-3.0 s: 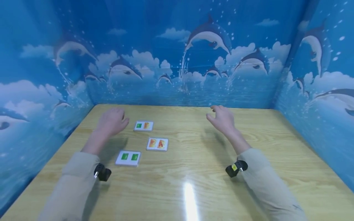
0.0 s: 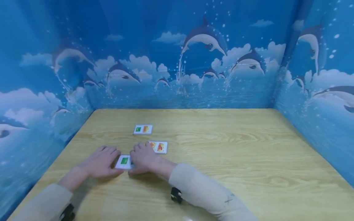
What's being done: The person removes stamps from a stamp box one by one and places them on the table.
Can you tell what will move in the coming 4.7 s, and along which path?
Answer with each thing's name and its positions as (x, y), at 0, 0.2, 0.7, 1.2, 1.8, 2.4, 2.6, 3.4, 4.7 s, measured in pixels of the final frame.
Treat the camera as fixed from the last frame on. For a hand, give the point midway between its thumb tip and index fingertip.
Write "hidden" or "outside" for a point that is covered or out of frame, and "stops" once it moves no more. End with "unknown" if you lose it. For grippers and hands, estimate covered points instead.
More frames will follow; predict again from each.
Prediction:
clear plastic stamp box lid: (128, 161) (128, 162) (128, 163) (128, 163) (128, 163) (128, 162) (130, 161) (143, 164) (148, 181)
right hand: (130, 164) (131, 164) (131, 166) (131, 166) (131, 167) (130, 166) (132, 163) (146, 166) (153, 186)

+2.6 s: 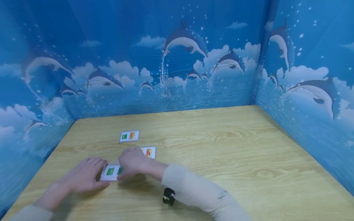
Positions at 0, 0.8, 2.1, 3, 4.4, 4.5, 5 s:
clear plastic stamp box lid: (117, 170) (130, 171) (136, 188) stops
right hand: (119, 172) (133, 173) (142, 193) (124, 163) (118, 164) (118, 166) (120, 170)

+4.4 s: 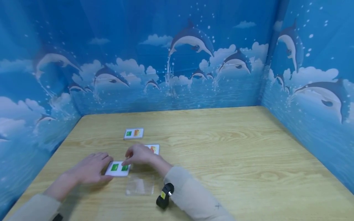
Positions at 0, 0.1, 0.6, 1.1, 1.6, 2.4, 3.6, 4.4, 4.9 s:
green stamp: (125, 168) (125, 168) (125, 167) (126, 165) (128, 162) (129, 152) (129, 156) stops
right hand: (123, 161) (123, 162) (124, 166) (125, 166) (127, 160) (129, 150) (130, 154) (132, 154) (122, 150)

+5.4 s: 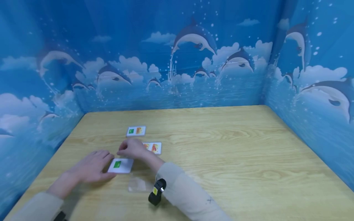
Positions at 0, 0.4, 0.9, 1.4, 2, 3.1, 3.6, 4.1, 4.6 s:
green stamp: (117, 164) (117, 164) (117, 165) (117, 165) (119, 162) (121, 153) stops
right hand: (117, 153) (116, 159) (116, 163) (115, 165) (118, 160) (121, 151) (124, 152) (125, 150) (126, 146)

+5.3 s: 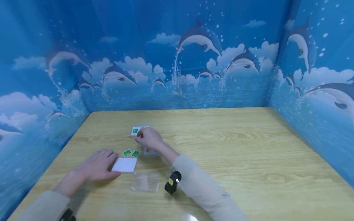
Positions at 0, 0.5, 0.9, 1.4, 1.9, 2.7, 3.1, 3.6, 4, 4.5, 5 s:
clear plastic stamp box lid: (145, 182) (145, 182) (145, 182) (145, 182) (143, 182) (143, 181) (140, 178) (132, 168) (127, 164) (124, 163) (123, 163)
right hand: (136, 138) (138, 143) (142, 145) (140, 165) (143, 181) (144, 183) (143, 180) (136, 169) (131, 166) (127, 164) (128, 164)

